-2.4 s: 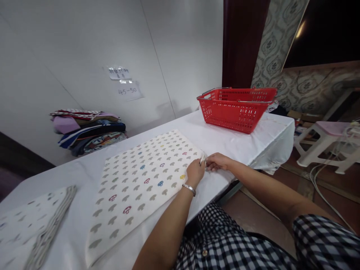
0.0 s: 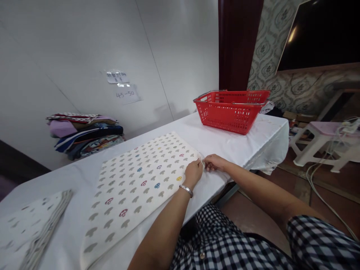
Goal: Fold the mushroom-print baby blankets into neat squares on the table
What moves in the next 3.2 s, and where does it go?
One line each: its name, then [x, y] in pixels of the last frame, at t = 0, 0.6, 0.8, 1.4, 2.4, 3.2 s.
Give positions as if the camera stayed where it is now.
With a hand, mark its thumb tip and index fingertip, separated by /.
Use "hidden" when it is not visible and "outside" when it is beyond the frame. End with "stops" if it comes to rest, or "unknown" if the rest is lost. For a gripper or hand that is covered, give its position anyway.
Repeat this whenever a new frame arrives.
cream mushroom-print baby blanket: [142, 178] [141, 179] [141, 179] [148, 176] [148, 174] [141, 167]
left hand: [200, 163]/[203, 167] [199, 162]/[201, 165] [202, 165]/[203, 166] [200, 175]/[202, 171] [90, 265]/[105, 237] [84, 196]/[89, 196]
right hand: [203, 161]/[204, 164] [204, 163]/[204, 164] [204, 163]/[205, 165] [205, 162]/[206, 165] [205, 166]/[200, 163] [192, 148]/[190, 149]

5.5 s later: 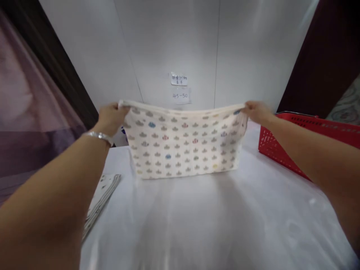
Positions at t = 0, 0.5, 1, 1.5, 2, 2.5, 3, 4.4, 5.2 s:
cream mushroom-print baby blanket: [184, 143] [193, 154] [197, 179] [197, 181] stops
left hand: [129, 105]/[125, 109] [138, 177]/[138, 176] [143, 227]/[147, 219] [182, 224]/[188, 220] [201, 217]/[203, 220] [201, 217]/[204, 218] [200, 219]/[203, 223] [193, 219]/[200, 220] [206, 216]/[208, 219]
right hand: [241, 109]/[243, 113] [255, 151]/[251, 148] [266, 206]/[258, 199] [241, 213]/[231, 209] [223, 216]/[216, 214] [223, 216]/[216, 215] [223, 217]/[218, 220] [228, 213]/[217, 210] [227, 211]/[222, 212]

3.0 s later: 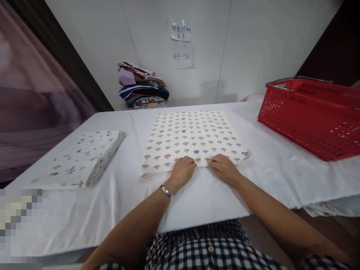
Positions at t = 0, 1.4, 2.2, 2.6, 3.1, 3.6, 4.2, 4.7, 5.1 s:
left hand: [193, 166]/[195, 169] [187, 165]/[193, 167] [197, 164]/[200, 167] [198, 169]/[200, 169] [199, 167]/[200, 169] [195, 167]/[200, 166] [196, 167]/[200, 165] [181, 166]/[185, 167] [175, 162]/[181, 164]
right hand: [212, 164]/[208, 167] [216, 162]/[208, 160] [216, 160]/[212, 161] [215, 162]/[212, 164] [215, 162]/[212, 163] [213, 164]/[209, 165] [213, 164]/[209, 165] [217, 165]/[213, 167] [219, 162]/[214, 164]

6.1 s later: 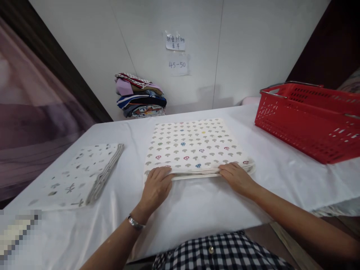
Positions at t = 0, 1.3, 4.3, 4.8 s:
cream mushroom-print baby blanket: [193, 149] [191, 144] [193, 155] [195, 158]
left hand: [169, 179]/[174, 176] [165, 179]/[171, 178] [150, 135]/[151, 137] unknown
right hand: [225, 173]/[219, 175] [213, 171]/[209, 172] [222, 121]/[224, 122] [220, 121]/[223, 122]

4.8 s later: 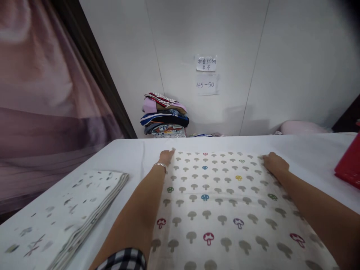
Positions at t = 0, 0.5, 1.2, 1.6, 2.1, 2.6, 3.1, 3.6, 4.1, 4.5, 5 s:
cream mushroom-print baby blanket: [220, 206] [219, 207] [218, 206] [217, 206] [216, 203] [217, 204] [220, 215] [223, 223] [234, 263] [237, 260] [237, 260]
right hand: [263, 156]/[267, 158] [260, 153]/[263, 155] [230, 160]/[229, 152] [229, 159]/[232, 153] [239, 158]/[241, 153] [244, 160]/[247, 154] [277, 204]/[272, 187] [319, 248]/[304, 225] outside outside outside

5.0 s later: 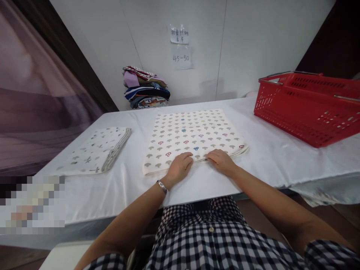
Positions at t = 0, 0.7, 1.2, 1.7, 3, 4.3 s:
left hand: [191, 162]/[193, 162] [193, 164]/[196, 163] [195, 164]/[196, 162] [194, 161]/[194, 162] [190, 163]/[192, 163] [184, 166]/[191, 159]
right hand: [208, 158]/[205, 158] [208, 159]/[204, 159] [208, 160]/[204, 160] [208, 162]/[205, 161] [210, 160]/[204, 160] [196, 163]/[192, 162]

